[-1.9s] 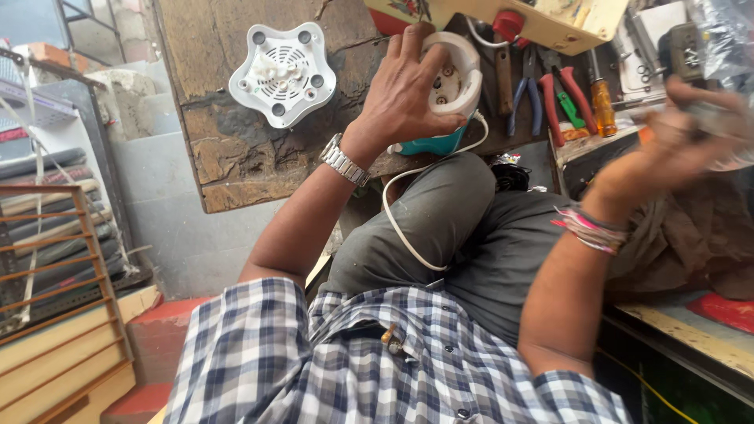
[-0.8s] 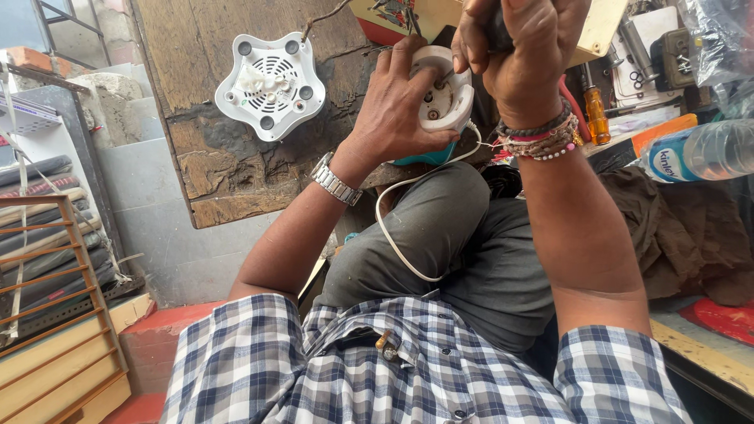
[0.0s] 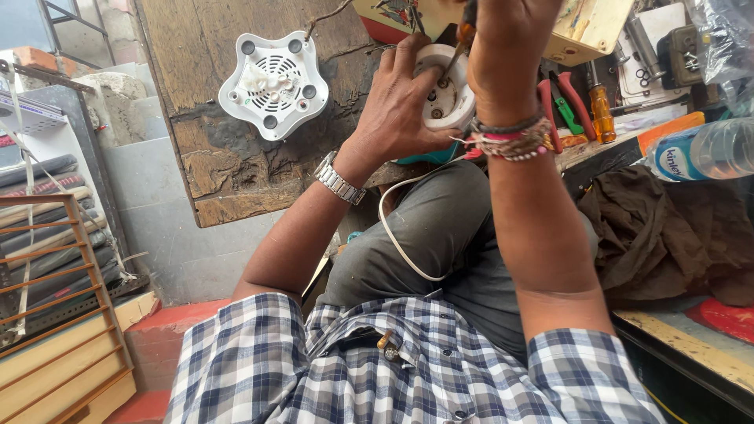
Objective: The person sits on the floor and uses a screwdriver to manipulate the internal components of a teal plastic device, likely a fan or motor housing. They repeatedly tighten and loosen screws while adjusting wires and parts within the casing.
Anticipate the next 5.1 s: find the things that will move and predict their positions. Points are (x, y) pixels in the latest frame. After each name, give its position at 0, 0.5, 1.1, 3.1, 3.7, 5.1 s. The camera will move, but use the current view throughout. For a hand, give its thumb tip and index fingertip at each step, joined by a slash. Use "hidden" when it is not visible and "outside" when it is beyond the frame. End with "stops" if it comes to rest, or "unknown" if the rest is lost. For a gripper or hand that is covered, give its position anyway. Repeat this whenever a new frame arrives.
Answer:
black-handled screwdriver: (464, 38) (475, 29) (475, 34) (463, 41) outside outside
left hand: (451, 134)/(438, 68) (450, 131)/(432, 78) (452, 131)/(432, 82) (452, 124)/(439, 72) (467, 126)/(462, 71) (462, 127)/(458, 68)
right hand: outside/(475, 6) outside/(502, 8) outside/(485, 3) outside outside outside

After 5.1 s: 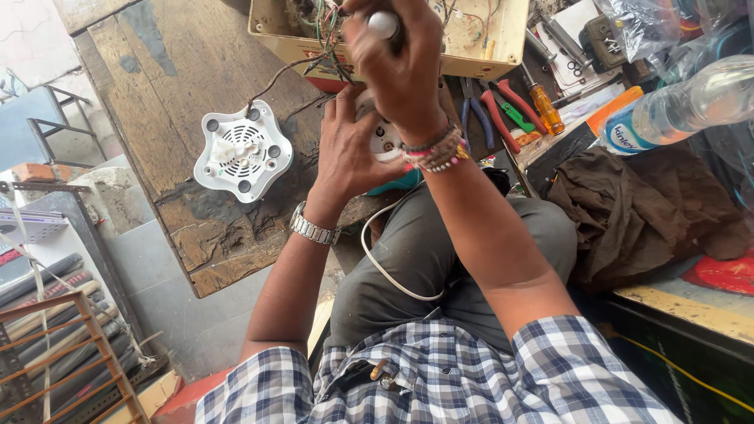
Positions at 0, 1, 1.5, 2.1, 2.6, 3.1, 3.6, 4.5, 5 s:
teal and white mixer motor housing: (386, 143) (388, 144) (383, 148) (383, 138) (383, 136) (384, 134) (385, 137) (402, 141) (402, 139)
black-handled screwdriver: (382, 33) (379, 56) (377, 57) (386, 45) (386, 49) (385, 72) (428, 94) (458, 150) (452, 143)
left hand: (406, 158)/(388, 110) (408, 159)/(385, 110) (408, 162)/(383, 111) (404, 163)/(380, 117) (405, 162)/(379, 116) (403, 159)/(379, 115) (403, 162)/(382, 112) (435, 177)/(400, 118) (432, 175)/(406, 134)
right hand: (354, 8)/(348, 3) (347, 39)/(354, 24) (347, 37)/(351, 36) (351, 22)/(357, 15) (349, 39)/(361, 28) (366, 26)/(373, 19) (418, 74)/(421, 57) (483, 160)/(479, 111) (476, 149)/(486, 101)

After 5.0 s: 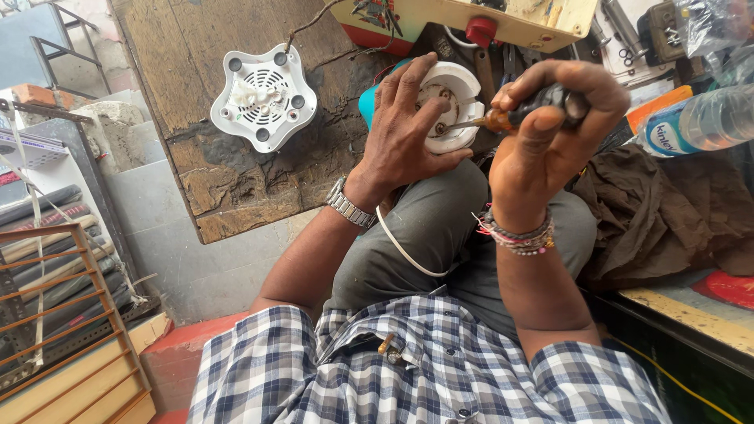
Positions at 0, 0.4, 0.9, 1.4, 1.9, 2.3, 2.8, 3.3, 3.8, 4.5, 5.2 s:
teal and white mixer motor housing: (438, 110) (422, 115) (424, 140) (422, 140) (414, 127) (412, 111) (413, 112) (423, 100) (428, 92) (420, 136) (430, 118)
black-handled screwdriver: (511, 118) (454, 85) (420, 72) (423, 84) (435, 78) (462, 71) (455, 74) (498, 102) (556, 141) (573, 173) (486, 85)
left hand: (463, 153)/(445, 105) (439, 124)/(430, 102) (432, 120)/(433, 91) (428, 117)/(422, 103) (435, 140)/(416, 70) (434, 142)/(409, 73) (435, 143)/(411, 76) (428, 139)/(420, 46) (452, 116)/(399, 33) (401, 162)/(466, 89) (437, 151)/(446, 78)
right hand: (540, 127)/(558, 76) (467, 52)/(451, 51) (397, 103)/(398, 111) (409, 82)/(396, 95) (406, 80)/(410, 60) (440, 68)/(444, 45) (429, 64)/(436, 44) (556, 82)/(545, 55) (684, 166)/(660, 128) (654, 214)/(656, 157) (524, 63)/(509, 40)

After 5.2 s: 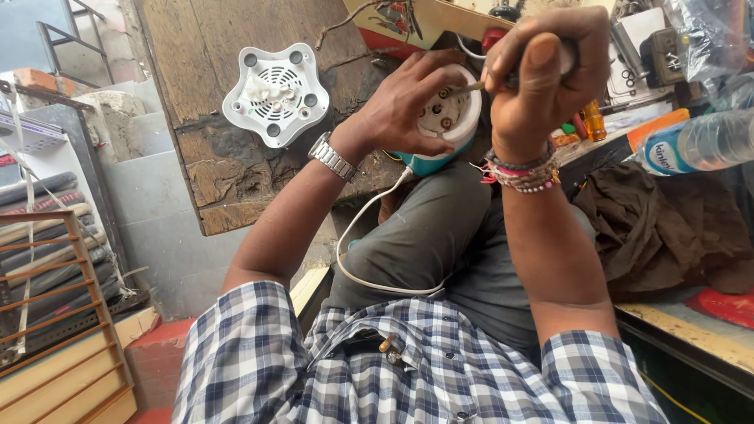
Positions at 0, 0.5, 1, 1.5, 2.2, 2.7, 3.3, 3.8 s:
teal and white mixer motor housing: (443, 117) (440, 119) (434, 121) (433, 152) (416, 157) (427, 160) (418, 156) (434, 137)
black-handled screwdriver: (509, 78) (502, 38) (478, 35) (503, 41) (470, 26) (451, 42) (474, 12) (461, 30)
left hand: (447, 150)/(461, 78) (450, 154)/(458, 70) (454, 129)/(454, 73) (459, 98)/(461, 70) (442, 100)/(445, 78) (444, 100)/(436, 95) (442, 100)/(442, 81) (454, 85)/(439, 85)
right hand: (550, 56)/(533, 36) (481, 26)/outside (436, 47)/outside (481, 16)/(480, 27) outside (411, 27)/(422, 44) outside (433, 54)/(430, 52)

